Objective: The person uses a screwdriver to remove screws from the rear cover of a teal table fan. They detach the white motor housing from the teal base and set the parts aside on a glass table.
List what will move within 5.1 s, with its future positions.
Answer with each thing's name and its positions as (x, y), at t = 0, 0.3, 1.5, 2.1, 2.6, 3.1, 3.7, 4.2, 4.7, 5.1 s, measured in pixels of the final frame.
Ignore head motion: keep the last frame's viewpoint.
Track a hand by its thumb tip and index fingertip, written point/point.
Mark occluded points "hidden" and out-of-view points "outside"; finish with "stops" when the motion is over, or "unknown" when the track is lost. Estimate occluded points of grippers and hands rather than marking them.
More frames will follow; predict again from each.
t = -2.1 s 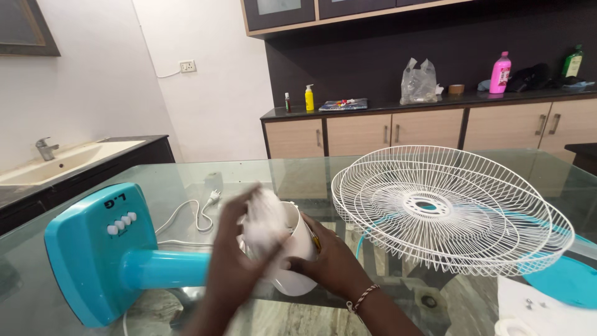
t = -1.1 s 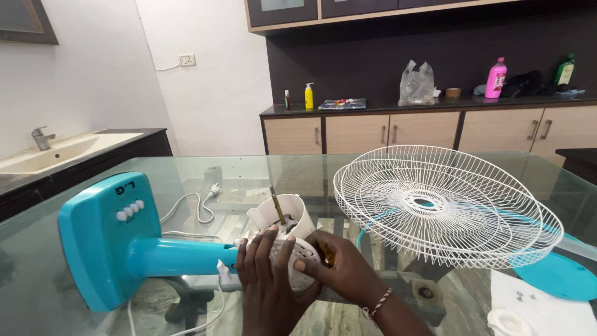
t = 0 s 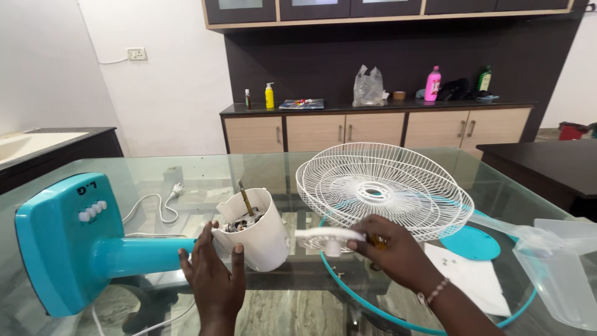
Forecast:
white perforated round motor cover: (329, 238) (374, 259) (386, 256) (386, 263) stops
yellow screwdriver: (375, 241) (414, 273) (360, 281) (365, 287) (370, 292) stops
teal fan base with stem and motor: (101, 256) (99, 258) (92, 262) (92, 260) (96, 257) (100, 256) (100, 257) (99, 258) (90, 260) (89, 261)
left hand: (239, 245)/(210, 224) (240, 244)/(209, 223) (239, 246)/(210, 226) (243, 249)/(206, 225) (241, 253)/(217, 226) (238, 257)/(220, 226) stops
right hand: (351, 248)/(352, 241) (392, 273)/(390, 256) (361, 294)/(358, 269) (239, 257)/(279, 182) (244, 248)/(284, 185) (243, 246)/(271, 191) (245, 245)/(276, 193) (247, 262)/(289, 202) stops

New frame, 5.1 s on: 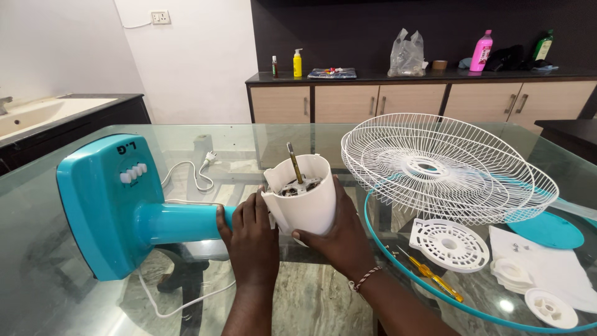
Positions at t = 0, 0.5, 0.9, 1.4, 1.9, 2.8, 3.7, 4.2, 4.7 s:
white cylindrical motor housing: (301, 198) (300, 201) (297, 204) (302, 204) (315, 202) (323, 200) stops
teal fan base with stem and motor: (137, 222) (131, 224) (121, 226) (109, 228) stops
left hand: (275, 227)/(258, 189) (268, 221)/(253, 185) (261, 222)/(245, 184) (259, 218)/(236, 180) (259, 215)/(232, 180) (261, 215)/(236, 182) stops
right hand: (293, 237)/(336, 174) (292, 239)/(334, 178) (292, 243)/(329, 179) (300, 244)/(327, 177) (314, 237)/(336, 175) (330, 230)/(342, 177) (332, 225)/(348, 177) stops

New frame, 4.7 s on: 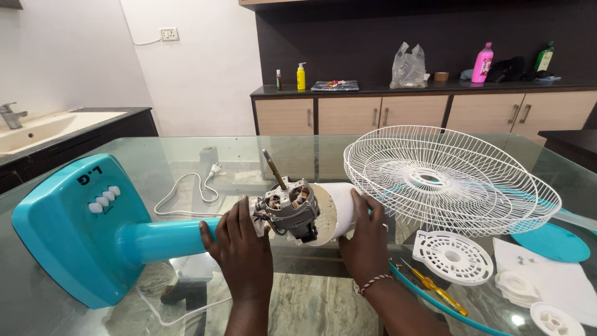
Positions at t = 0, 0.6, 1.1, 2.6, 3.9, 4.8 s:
right hand: (338, 239)/(354, 191) (337, 237)/(355, 191) (336, 237)/(355, 193) (354, 225)/(359, 206) (350, 221)/(359, 205) (322, 223)/(349, 192)

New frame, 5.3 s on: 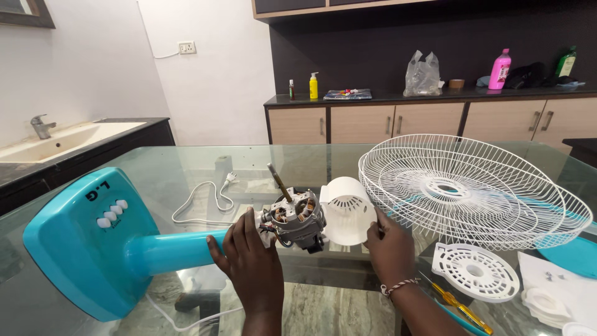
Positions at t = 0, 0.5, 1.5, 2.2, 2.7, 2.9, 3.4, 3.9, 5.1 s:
white cylindrical motor housing: (348, 211) (348, 211) (340, 211) (332, 203) (331, 217) stops
teal fan base with stem and motor: (126, 256) (126, 254) (132, 251) (137, 252) (142, 254) (143, 254) (136, 253) (143, 245) (150, 238)
left hand: (274, 242)/(248, 211) (272, 244)/(249, 211) (272, 253)/(251, 209) (269, 255)/(258, 216) (268, 250)/(261, 220) (271, 252)/(264, 220) (265, 264)/(256, 226) (270, 269)/(254, 230) (267, 265)/(256, 231)
right hand: (372, 224)/(375, 205) (373, 226)/(376, 205) (359, 232)/(363, 222) (340, 233)/(334, 230) (349, 258)/(349, 250) (358, 271)/(364, 261) (359, 265)/(358, 252) (351, 267)/(341, 249) (345, 265)/(349, 240)

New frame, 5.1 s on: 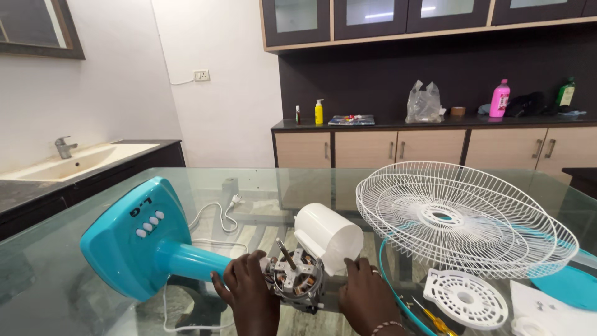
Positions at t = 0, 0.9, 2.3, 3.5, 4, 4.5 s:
teal fan base with stem and motor: (161, 254) (161, 254) (179, 242) (162, 245) (153, 249) (131, 254)
left hand: (269, 284)/(260, 251) (268, 284)/(259, 250) (250, 296)/(252, 257) (246, 285)/(241, 261) (217, 297)/(199, 258) (112, 256)/(84, 257)
right hand: (345, 286)/(349, 261) (346, 286)/(344, 267) (341, 287)/(337, 265) (258, 325)/(286, 263) (254, 301)/(271, 263) (257, 269)/(266, 237)

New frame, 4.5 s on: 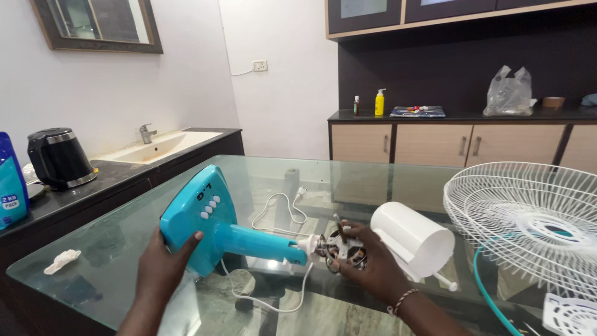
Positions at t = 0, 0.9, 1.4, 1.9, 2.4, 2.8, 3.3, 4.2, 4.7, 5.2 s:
teal fan base with stem and motor: (216, 236) (228, 253) (251, 256) (274, 253) (313, 253) (333, 257) (344, 257) (361, 260) (359, 260) (370, 262)
left hand: (199, 235)/(174, 233) (230, 265)/(201, 260) (261, 302)/(227, 268) (293, 296)/(262, 265) (340, 329)/(329, 278) (313, 289)/(271, 268) (309, 277)/(293, 273) (348, 306)/(326, 297) (350, 311)/(329, 305) (362, 255)/(308, 227)
right hand: (336, 266)/(345, 233) (346, 251)/(364, 214) (337, 248)/(365, 208) (329, 274)/(341, 243) (333, 299)/(341, 271) (357, 284)/(374, 259) (380, 277)/(391, 242) (420, 267)/(421, 239) (420, 268)/(414, 249) (425, 270)/(418, 255)

